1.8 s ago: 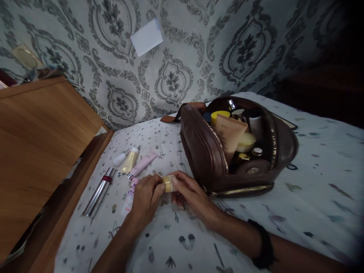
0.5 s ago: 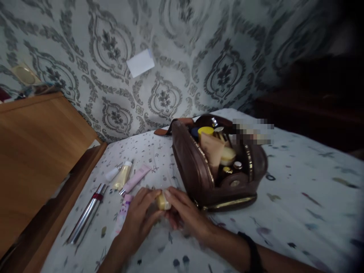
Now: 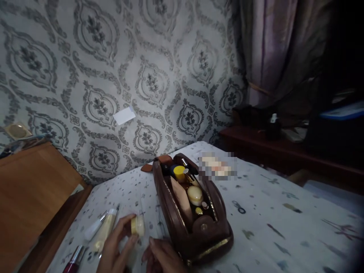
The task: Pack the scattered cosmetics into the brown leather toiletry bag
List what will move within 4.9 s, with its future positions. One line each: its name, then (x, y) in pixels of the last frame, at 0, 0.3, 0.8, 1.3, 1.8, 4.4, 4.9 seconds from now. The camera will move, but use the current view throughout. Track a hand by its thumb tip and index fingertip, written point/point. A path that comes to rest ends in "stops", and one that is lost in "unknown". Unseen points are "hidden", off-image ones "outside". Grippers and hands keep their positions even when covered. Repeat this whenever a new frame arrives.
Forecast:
small pale yellow cream jar: (137, 226) (156, 168) (171, 165) (172, 159) (172, 169) (173, 165) (173, 165)
left hand: (135, 231)/(135, 216) (155, 172)/(155, 163) (171, 166)/(175, 163) (171, 162)/(173, 160) (175, 171)/(170, 169) (159, 155)/(161, 154) (157, 179)/(159, 174)

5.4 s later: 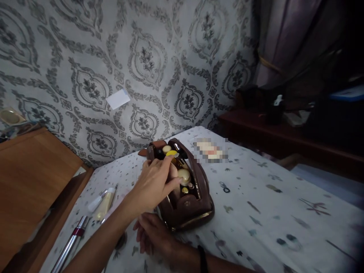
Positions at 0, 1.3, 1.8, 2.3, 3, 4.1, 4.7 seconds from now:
left hand: (180, 178)/(176, 160) (185, 184)/(180, 155) (181, 181)/(176, 156) (180, 185)/(179, 155) (120, 184)/(122, 174) (101, 210)/(101, 204) (89, 210)/(94, 206)
right hand: (139, 211)/(135, 228) (140, 212)/(135, 228) (139, 214)/(136, 229) (137, 213)/(135, 230) (133, 218)/(133, 231) (128, 222)/(132, 234) (127, 222)/(132, 233)

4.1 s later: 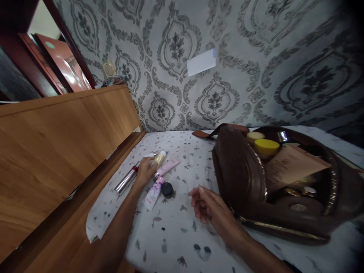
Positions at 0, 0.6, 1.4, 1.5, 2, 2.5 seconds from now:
pale pink tube with silver cap: (168, 167) (168, 167) (167, 168) (167, 166) (168, 160) (178, 159)
left hand: (156, 164)/(156, 160) (151, 159)/(152, 159) (164, 170)/(162, 170) (163, 167)/(161, 167) (162, 156)/(156, 154) (167, 151)/(164, 148)
right hand: (199, 186)/(191, 197) (200, 185)/(192, 197) (202, 186)/(192, 198) (203, 186)/(192, 198) (208, 186)/(193, 197) (207, 193)/(193, 177)

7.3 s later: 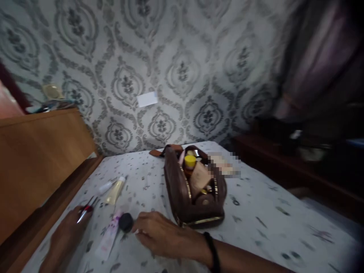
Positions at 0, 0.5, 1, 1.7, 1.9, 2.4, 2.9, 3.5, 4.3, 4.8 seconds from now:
white dropper bottle with silver cap: (106, 187) (106, 187) (106, 187) (112, 176) (120, 178) (143, 195) (144, 196) (143, 196) (142, 197) (144, 199)
right hand: (139, 236)/(130, 234) (144, 229)/(135, 224) (144, 227)/(136, 223) (140, 219)/(140, 223) (141, 210)/(140, 210) (145, 201)/(143, 201) (144, 205)/(145, 200) (146, 201)/(143, 200) (148, 200)/(144, 201) (141, 210)/(144, 202)

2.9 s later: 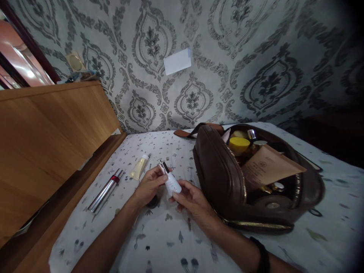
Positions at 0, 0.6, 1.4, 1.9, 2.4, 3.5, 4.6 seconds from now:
white dropper bottle with silver cap: (171, 180) (170, 180) (169, 181) (171, 183) (171, 183) (193, 177) (249, 113)
left hand: (168, 176)/(171, 171) (168, 174)/(169, 170) (168, 174)/(166, 173) (169, 175)/(170, 171) (169, 175)/(170, 169) (195, 166)/(187, 158) (255, 93)/(238, 102)
right hand: (171, 191)/(171, 184) (175, 187)/(169, 184) (177, 186)/(170, 185) (169, 196)/(169, 186) (171, 194)/(172, 187) (190, 182)/(190, 171) unknown

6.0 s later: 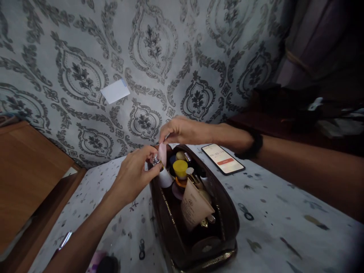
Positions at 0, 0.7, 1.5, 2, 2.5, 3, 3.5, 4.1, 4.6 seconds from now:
pale pink tube with silver cap: (163, 155) (192, 113) (209, 114) (200, 115) (163, 154) (163, 175) (160, 166) (158, 138) (182, 157)
white dropper bottle with silver cap: (163, 174) (168, 177) (167, 181) stops
left hand: (157, 162)/(158, 158) (164, 165)/(169, 162) (169, 167)/(169, 167) (163, 162)/(167, 162) (152, 161)/(156, 163) (151, 164)/(159, 162) (166, 170)/(169, 162) (157, 133)/(156, 134) (155, 162)/(158, 164)
right hand: (164, 142)/(160, 147) (207, 80)/(195, 83) (226, 79)/(218, 80) (219, 79)/(206, 85) (173, 127)/(164, 133) (167, 155)/(163, 165) (163, 150)/(157, 158) (168, 154)/(168, 137) (182, 140)/(197, 148)

